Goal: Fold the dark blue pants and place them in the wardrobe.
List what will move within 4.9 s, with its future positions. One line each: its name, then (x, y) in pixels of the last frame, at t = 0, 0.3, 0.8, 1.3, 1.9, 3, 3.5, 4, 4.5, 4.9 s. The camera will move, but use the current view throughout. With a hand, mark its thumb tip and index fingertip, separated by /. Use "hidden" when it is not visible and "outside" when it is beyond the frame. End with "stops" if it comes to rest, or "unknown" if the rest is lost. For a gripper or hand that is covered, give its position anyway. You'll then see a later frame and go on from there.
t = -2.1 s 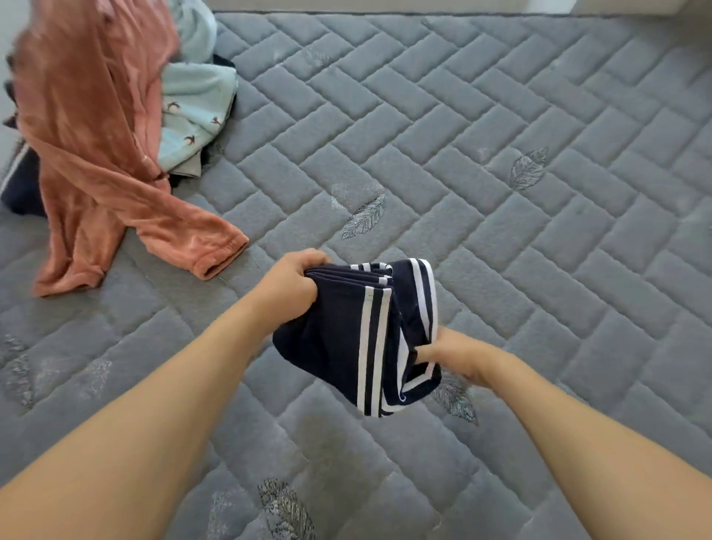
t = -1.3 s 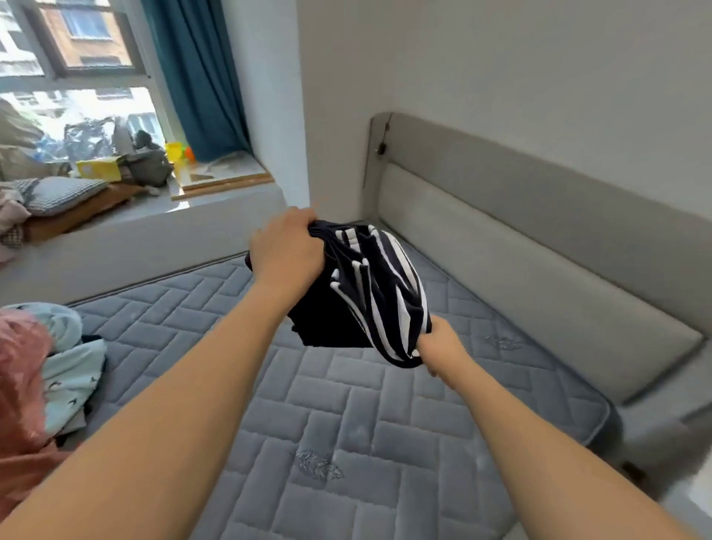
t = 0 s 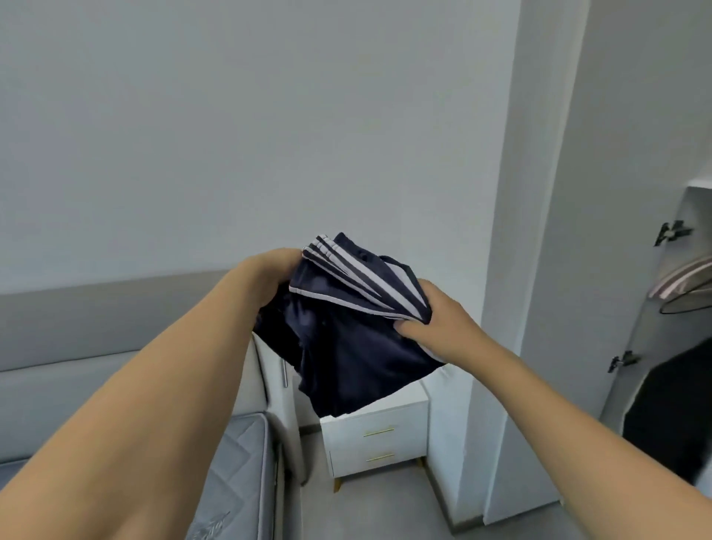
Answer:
dark blue pants with white stripes: (350, 328) (369, 351) (541, 295) outside outside outside outside outside outside hidden
left hand: (321, 271)/(319, 288) (346, 275)/(341, 303) (530, 198)/(511, 222) outside outside outside outside outside unknown
right hand: (394, 324)/(396, 280) (401, 280)/(399, 289) (594, 257)/(589, 266) outside outside outside outside unknown

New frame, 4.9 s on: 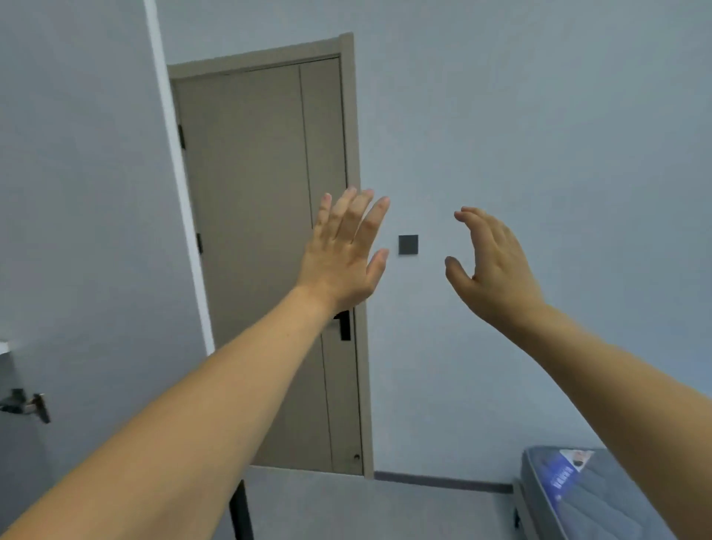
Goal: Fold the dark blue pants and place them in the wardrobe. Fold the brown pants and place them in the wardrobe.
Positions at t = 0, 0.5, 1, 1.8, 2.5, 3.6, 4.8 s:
left hand: (380, 252)/(378, 202) (577, 303)/(589, 273) outside outside outside outside outside
right hand: (452, 259)/(459, 216) (642, 321)/(648, 292) outside outside outside outside outside

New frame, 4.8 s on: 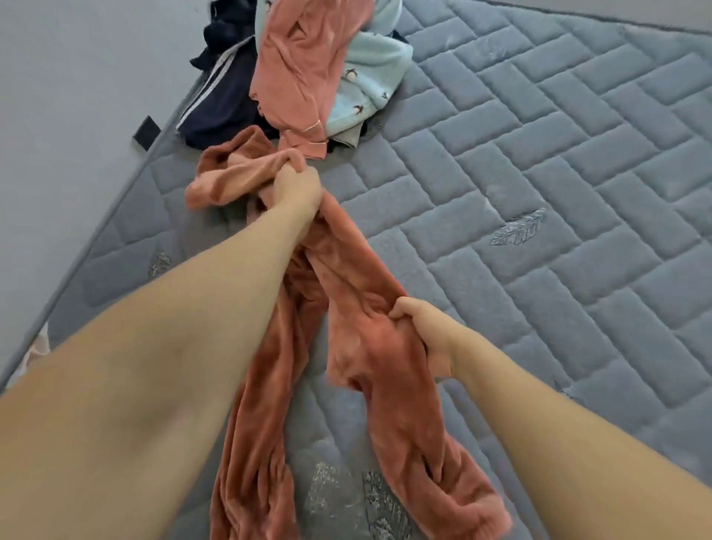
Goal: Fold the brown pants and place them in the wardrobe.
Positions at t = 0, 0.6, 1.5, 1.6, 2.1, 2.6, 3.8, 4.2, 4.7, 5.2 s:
brown fleece pants: (328, 295) (462, 285) (515, 307) (528, 305) (481, 296) (430, 281) (438, 268) (442, 256) (442, 268) (444, 270)
left hand: (305, 169)/(299, 171) (490, 342)/(465, 321) (547, 428)/(545, 430) (564, 428)/(569, 426) (470, 368)/(454, 371) (377, 227)/(367, 197) (396, 120)/(395, 111) (408, 223)/(397, 199) (405, 222)/(393, 190) (405, 221)/(394, 191)
right hand: (388, 323)/(372, 333) (535, 418)/(539, 417) (641, 480)/(632, 486) (641, 488)/(631, 512) (590, 419)/(597, 405) (460, 259)/(473, 216) (474, 211)/(491, 188) (473, 214)/(488, 192) (509, 170)/(502, 175) (490, 166)/(484, 167)

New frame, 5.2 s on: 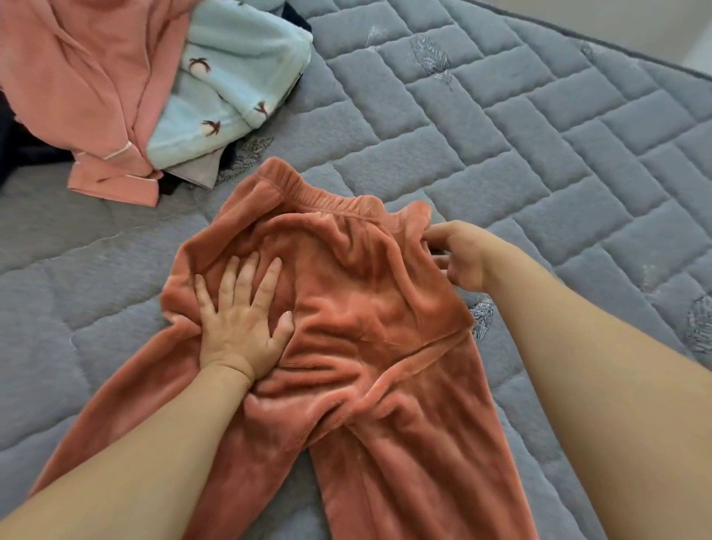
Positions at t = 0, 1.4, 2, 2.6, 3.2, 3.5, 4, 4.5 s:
brown fleece pants: (339, 406) (338, 396) outside outside outside outside outside outside
left hand: (287, 314)/(273, 262) (284, 292)/(264, 245) outside outside outside outside outside outside
right hand: (416, 239)/(407, 238) (353, 364)/(371, 315) (121, 539)/outside outside outside outside outside outside

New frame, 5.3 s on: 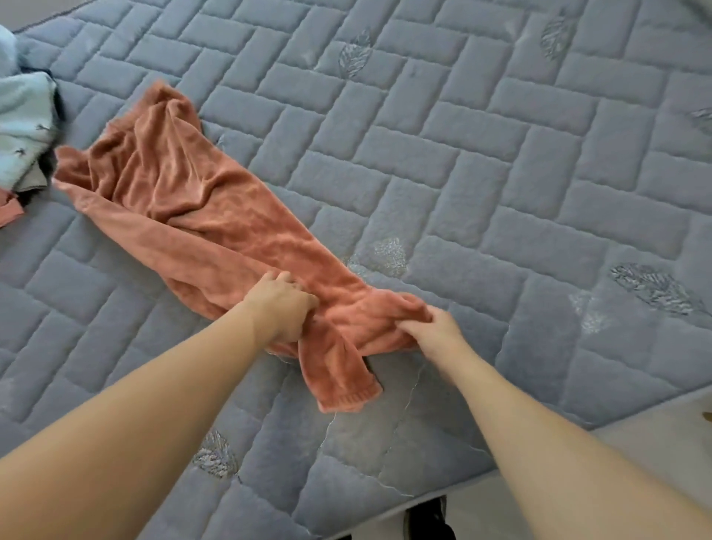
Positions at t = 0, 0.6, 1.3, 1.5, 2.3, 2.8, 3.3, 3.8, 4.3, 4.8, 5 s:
brown fleece pants: (222, 245) (237, 241) (241, 230) (257, 237) (257, 238) (220, 221) (197, 201) (237, 216) (210, 198) (228, 203) (232, 209)
left hand: (303, 322)/(309, 313) (331, 313)/(331, 323) (378, 271)/(359, 276) (410, 290)/(396, 296) (364, 275)/(367, 243) (169, 226)/(145, 206) (93, 96)/(97, 106) (193, 158)/(169, 155) (98, 94)/(103, 99) (180, 160)/(151, 167) (178, 175)/(151, 182)
right hand: (397, 325)/(396, 317) (445, 340)/(464, 313) (405, 344)/(409, 334) (426, 362)/(443, 370) (436, 349)/(475, 316) (239, 256)/(248, 219) (231, 193)/(232, 192) (256, 191)/(260, 176) stops

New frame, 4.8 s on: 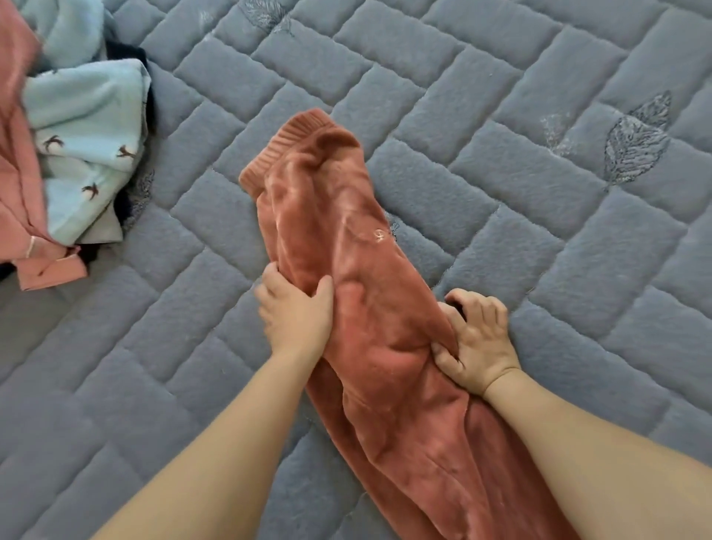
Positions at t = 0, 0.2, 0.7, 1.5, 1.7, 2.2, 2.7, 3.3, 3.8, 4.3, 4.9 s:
brown fleece pants: (389, 362) (396, 379) (415, 399) (372, 381) (369, 374) (351, 354) (355, 360) (360, 350) (359, 354) (352, 350) (361, 342)
left hand: (327, 275)/(278, 266) (325, 309)/(281, 308) (316, 347)/(320, 347) (273, 275)/(258, 247) (309, 188)/(282, 149) (308, 207)/(277, 157) (316, 248)/(288, 218) (316, 248)/(288, 219) (315, 249)/(290, 222) (302, 160)/(306, 140) (342, 362)/(330, 286)
right hand: (432, 339)/(436, 306) (432, 338)/(436, 306) (432, 346)/(412, 348) (381, 308)/(393, 285) (388, 307)/(391, 284) (387, 307)/(391, 277) (384, 306)/(389, 278) (343, 264)/(354, 258) (386, 279)/(400, 279) (391, 274)/(403, 279) (392, 272)/(404, 279)

